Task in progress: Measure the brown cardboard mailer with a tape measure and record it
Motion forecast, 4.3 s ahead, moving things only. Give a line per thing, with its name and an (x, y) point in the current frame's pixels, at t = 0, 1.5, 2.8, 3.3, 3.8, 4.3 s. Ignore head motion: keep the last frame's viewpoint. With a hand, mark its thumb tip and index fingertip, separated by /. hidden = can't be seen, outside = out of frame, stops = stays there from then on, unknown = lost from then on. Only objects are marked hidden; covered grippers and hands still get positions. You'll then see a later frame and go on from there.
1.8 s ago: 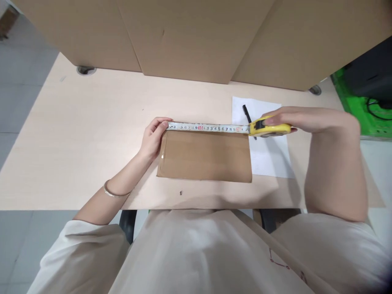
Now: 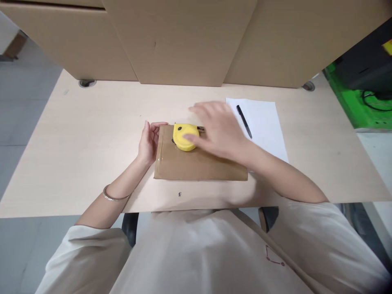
yellow tape measure: (186, 137) (191, 148) stops
black pen: (244, 121) (258, 121) (261, 124) (259, 125) (264, 108) (240, 123)
left hand: (149, 117)/(165, 126) (174, 167)/(172, 137) stops
right hand: (185, 129)/(194, 115) (227, 129)/(241, 129) (229, 133)/(241, 131) (228, 133)/(239, 132) (235, 124)/(253, 129) (229, 125)/(250, 136)

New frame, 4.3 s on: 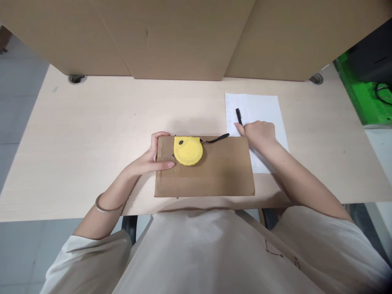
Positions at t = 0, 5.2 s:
brown cardboard mailer: (204, 166) (206, 145)
yellow tape measure: (188, 150) (249, 65)
black pen: (240, 121) (239, 135)
left hand: (173, 168)/(169, 137) (192, 213)/(175, 198)
right hand: (229, 123)/(251, 134) (257, 49)/(239, 58)

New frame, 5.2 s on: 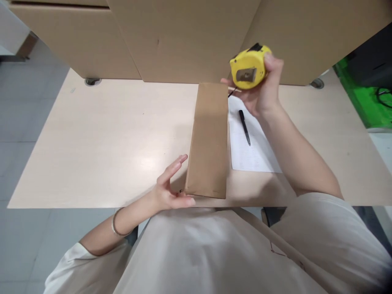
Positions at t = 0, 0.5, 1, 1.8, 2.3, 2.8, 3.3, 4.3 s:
brown cardboard mailer: (209, 140) (194, 145) (196, 147) (198, 148) stops
yellow tape measure: (249, 68) (262, 93) (247, 126) (167, 121) (205, 117) (258, 124) (255, 124) (246, 124)
right hand: (256, 53)/(240, 61) (257, 83)/(250, 93) (241, 119)/(240, 126) (151, 118)/(171, 118) (194, 116)/(209, 122) (255, 123)/(254, 128) unknown

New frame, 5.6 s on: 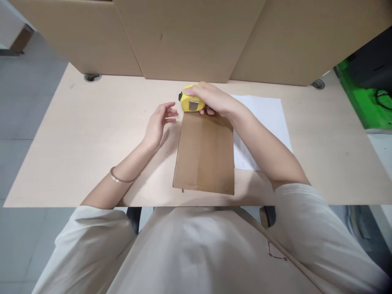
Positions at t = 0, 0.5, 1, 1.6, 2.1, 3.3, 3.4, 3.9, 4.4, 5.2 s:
yellow tape measure: (192, 100) (196, 99) (200, 100) (268, 111) (255, 113) (204, 122) stops
black pen: (246, 128) (246, 128) (246, 128) (246, 128) (246, 128) (246, 128) (246, 128) (261, 113) (270, 121) (267, 126)
left hand: (162, 100)/(175, 107) (186, 100)/(195, 107) (191, 105)/(193, 113) (195, 110)/(196, 113) (194, 110)/(194, 112) (171, 92)/(187, 111) (170, 91)/(186, 111) (170, 91)/(184, 112) (172, 91)/(185, 113) (175, 93)/(186, 113)
right hand: (181, 94)/(190, 102) (182, 90)/(195, 99) (189, 86)/(204, 100) (265, 99)/(260, 112) (250, 103)/(251, 112) (202, 127)/(207, 104) (229, 107)/(231, 105) (238, 124)/(245, 130) (233, 132)/(246, 130) (233, 132)/(243, 133)

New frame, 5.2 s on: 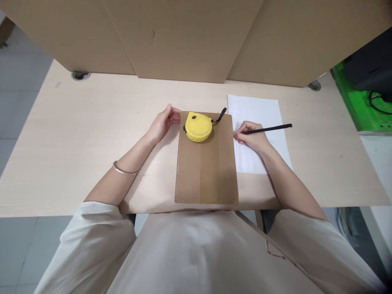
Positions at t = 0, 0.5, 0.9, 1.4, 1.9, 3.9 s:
brown cardboard mailer: (207, 158) (207, 158) (207, 158) (207, 158) (207, 158) (215, 153)
black pen: (263, 130) (265, 130) (266, 129) (263, 114) (242, 118) (244, 127)
left hand: (169, 94)/(181, 115) (170, 95)/(181, 115) (171, 96)/(182, 115) (171, 96)/(180, 116) (171, 97)/(181, 115) (208, 112)/(200, 90)
right hand: (229, 134)/(240, 135) (230, 135)/(241, 136) (232, 135)/(242, 136) (238, 127)/(248, 134) (233, 120)/(238, 121) unknown

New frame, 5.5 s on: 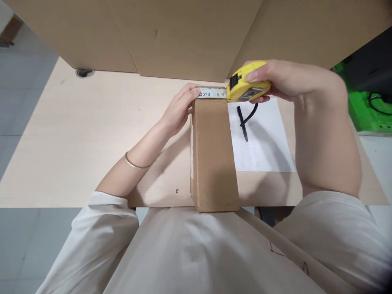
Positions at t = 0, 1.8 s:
brown cardboard mailer: (214, 151) (202, 156)
yellow tape measure: (248, 82) (189, 103)
left hand: (200, 84)/(201, 93) (184, 131)/(177, 115)
right hand: (235, 83)/(236, 86) (174, 101)/(187, 105)

